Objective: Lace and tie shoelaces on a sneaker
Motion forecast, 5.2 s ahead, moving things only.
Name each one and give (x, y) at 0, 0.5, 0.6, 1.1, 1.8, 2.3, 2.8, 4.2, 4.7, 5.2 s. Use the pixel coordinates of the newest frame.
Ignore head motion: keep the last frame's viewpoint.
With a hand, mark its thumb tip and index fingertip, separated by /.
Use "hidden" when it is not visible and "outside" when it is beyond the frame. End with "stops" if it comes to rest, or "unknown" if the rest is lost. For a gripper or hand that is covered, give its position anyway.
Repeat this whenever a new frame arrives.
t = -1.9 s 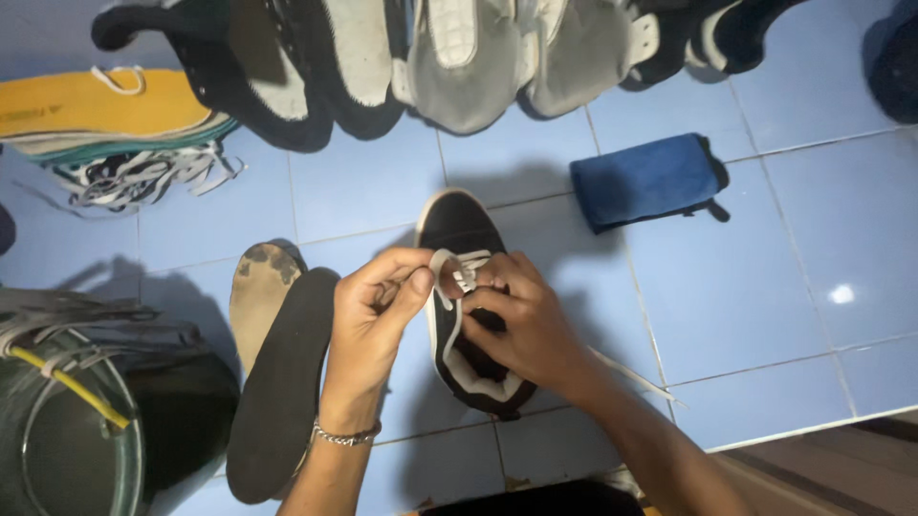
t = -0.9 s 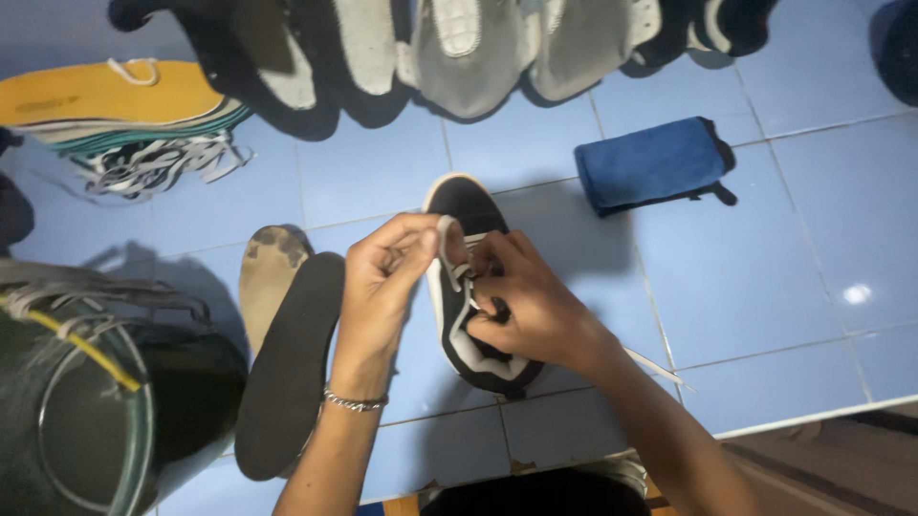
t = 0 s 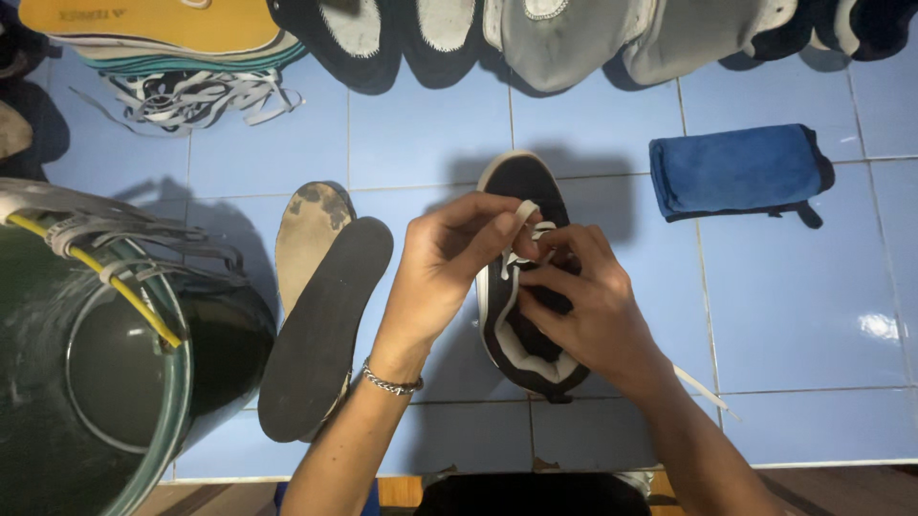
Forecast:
left hand: (525, 216)/(543, 213) (522, 228)/(533, 199) (517, 234)/(528, 196) (488, 278)/(535, 180) (519, 273)/(532, 189) (523, 273)/(528, 186) (510, 246)/(521, 209) (522, 253)/(514, 224) (521, 248)/(498, 206) (516, 241)/(501, 191)
right hand: (513, 285)/(523, 280) (518, 291)/(526, 282) (515, 290)/(523, 281) (518, 286)/(515, 274) (519, 279)/(518, 277) (521, 286)/(514, 280) (525, 287)/(531, 287) (516, 302)/(533, 279) (520, 289)/(534, 290) (523, 294)/(540, 297)

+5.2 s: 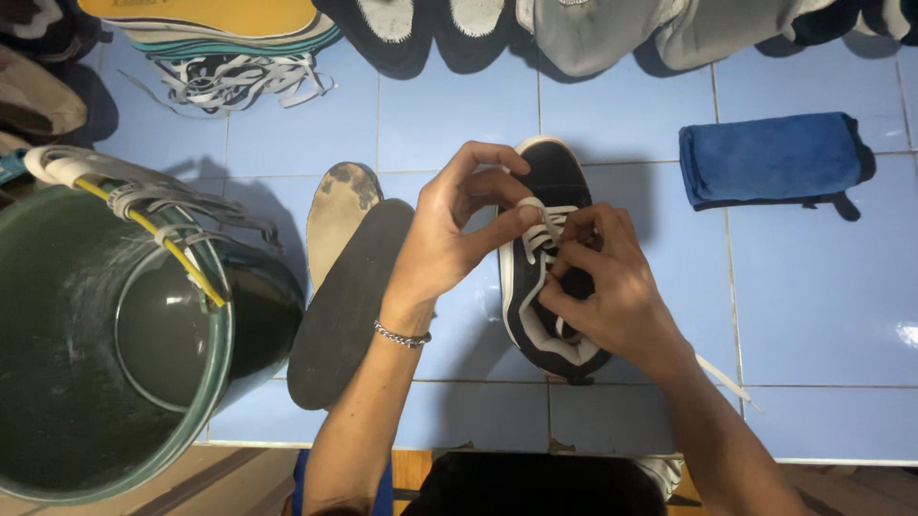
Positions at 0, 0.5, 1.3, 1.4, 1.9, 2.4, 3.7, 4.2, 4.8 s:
left hand: (543, 218)/(529, 169) (545, 222)/(534, 167) (550, 229)/(542, 184) (548, 230)/(540, 185) (552, 226)/(541, 179) (554, 226)/(544, 178) (551, 226)/(544, 185) (551, 228)/(545, 187) (543, 199)/(547, 185)
right hand: (546, 275)/(562, 279) (555, 285)/(573, 288) (546, 266)/(550, 264) (544, 269)/(553, 271) (549, 274)/(560, 277) (558, 276)/(568, 284) (545, 268)/(555, 269) (550, 276)/(561, 277) (556, 280)/(570, 284)

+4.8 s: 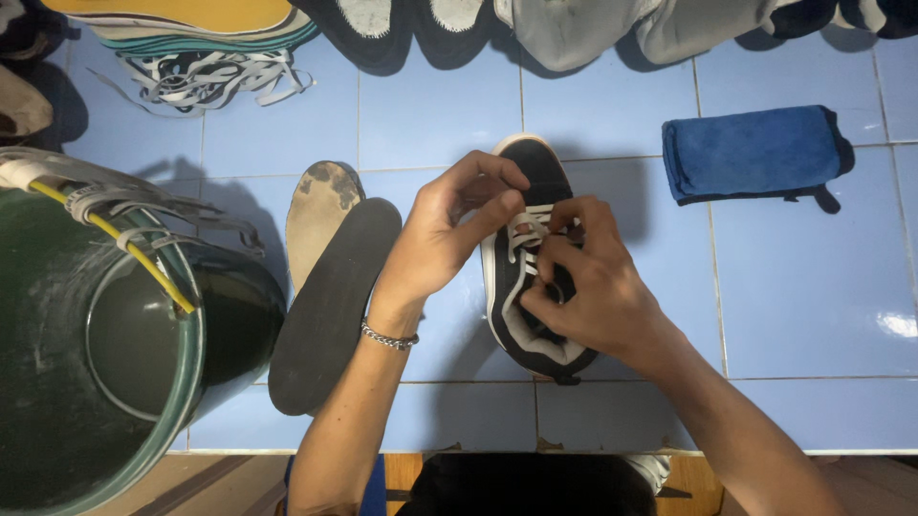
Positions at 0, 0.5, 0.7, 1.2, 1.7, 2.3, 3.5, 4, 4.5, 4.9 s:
left hand: (522, 196)/(527, 181) (521, 201)/(524, 181) (522, 202)/(525, 180) (531, 214)/(533, 186) (531, 219)/(533, 187) (532, 213)/(535, 190) (536, 221)/(540, 200) stops
right hand: (540, 278)/(554, 281) (530, 267)/(540, 268) (527, 270)/(538, 269) (532, 275)/(548, 278) (535, 283)/(559, 286) (529, 265)/(539, 266) (536, 287)/(561, 292) (517, 278)/(542, 265) (521, 273)/(533, 274) (525, 277)/(543, 285)

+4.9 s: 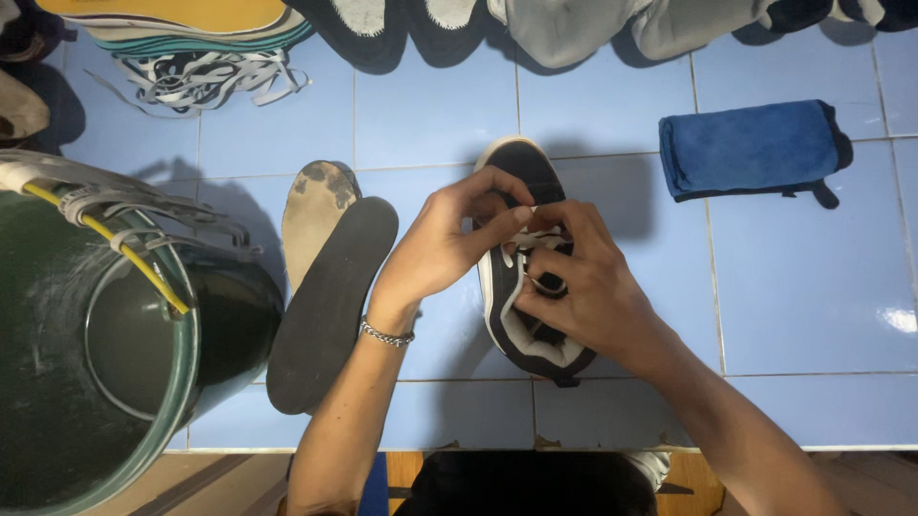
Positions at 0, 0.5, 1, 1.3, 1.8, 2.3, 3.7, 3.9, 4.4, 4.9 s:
left hand: (529, 220)/(534, 205) (530, 224)/(537, 208) (530, 221)/(538, 205) (529, 226)/(536, 207) (495, 275)/(526, 216) (498, 265)/(516, 221) (506, 262)/(506, 202) (507, 262)/(504, 202) (504, 263)/(504, 210) (505, 262)/(507, 220)
right hand: (520, 275)/(538, 283) (525, 281)/(550, 286) (517, 269)/(532, 270) (520, 271)/(531, 272) (523, 272)/(528, 266) (518, 269)/(521, 262) (522, 285)/(536, 278) (524, 286)/(541, 283) (527, 284)/(544, 267) (523, 277)/(536, 271)

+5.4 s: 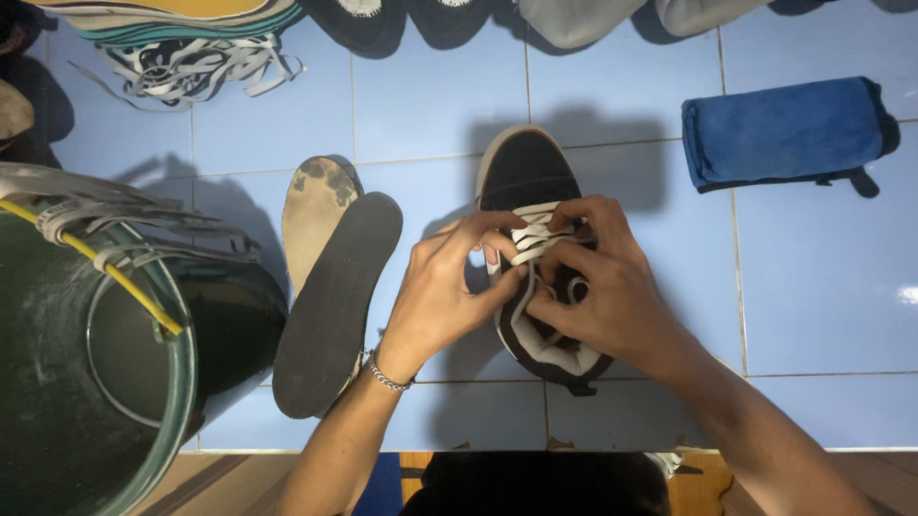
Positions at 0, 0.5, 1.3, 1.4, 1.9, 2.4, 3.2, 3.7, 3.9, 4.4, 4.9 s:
white flat shoelace: (535, 234) (535, 236) (540, 236) (539, 236) (539, 236) (538, 240) (533, 248) (544, 240) (544, 240) (546, 244) (562, 238)
left hand: (517, 272)/(517, 224) (522, 271)/(520, 231) (554, 309)/(532, 237) (552, 312)/(531, 244) (550, 308)/(532, 236) (547, 309)/(526, 239) (518, 310)/(498, 321) (535, 314)/(504, 305) (540, 318)/(511, 296) (506, 313)/(504, 289) (569, 285)/(567, 242)
right hand: (541, 288)/(556, 283) (550, 291)/(571, 291) (530, 287)/(545, 271) (535, 298)/(548, 275) (537, 296)/(557, 280) (544, 294)/(567, 280) (543, 289)/(565, 288) (601, 298)/(607, 269) (603, 274)/(593, 235) (592, 266)/(579, 253) (603, 262)/(585, 261)

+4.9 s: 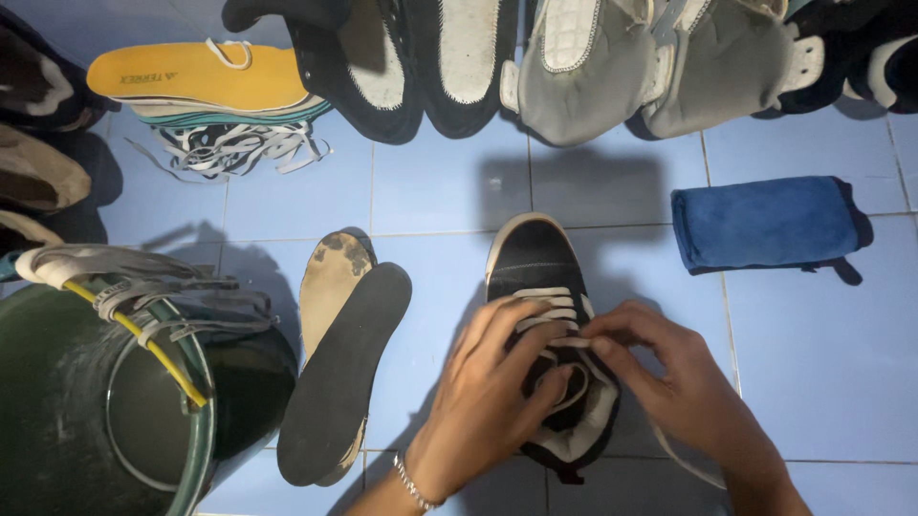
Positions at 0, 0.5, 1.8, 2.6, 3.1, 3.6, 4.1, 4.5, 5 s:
white flat shoelace: (558, 321) (551, 319) (547, 327) (544, 324) (545, 322) (561, 328) (574, 326) (580, 331) (571, 322)
left hand: (564, 367)/(562, 326) (537, 376)/(552, 354) (365, 337)/(376, 362) (491, 358)/(495, 336) (510, 349)/(505, 361) (552, 354)/(565, 314) (573, 333)/(564, 322) (587, 353)/(592, 297) (557, 314)/(563, 292)
right hand: (598, 343)/(581, 340) (601, 336)/(592, 333) (608, 333)/(600, 326) (596, 337)/(594, 326) (599, 336)/(599, 348) (610, 337)/(626, 368) (642, 342)/(642, 374) (627, 340)/(626, 377) (630, 348)/(629, 387)

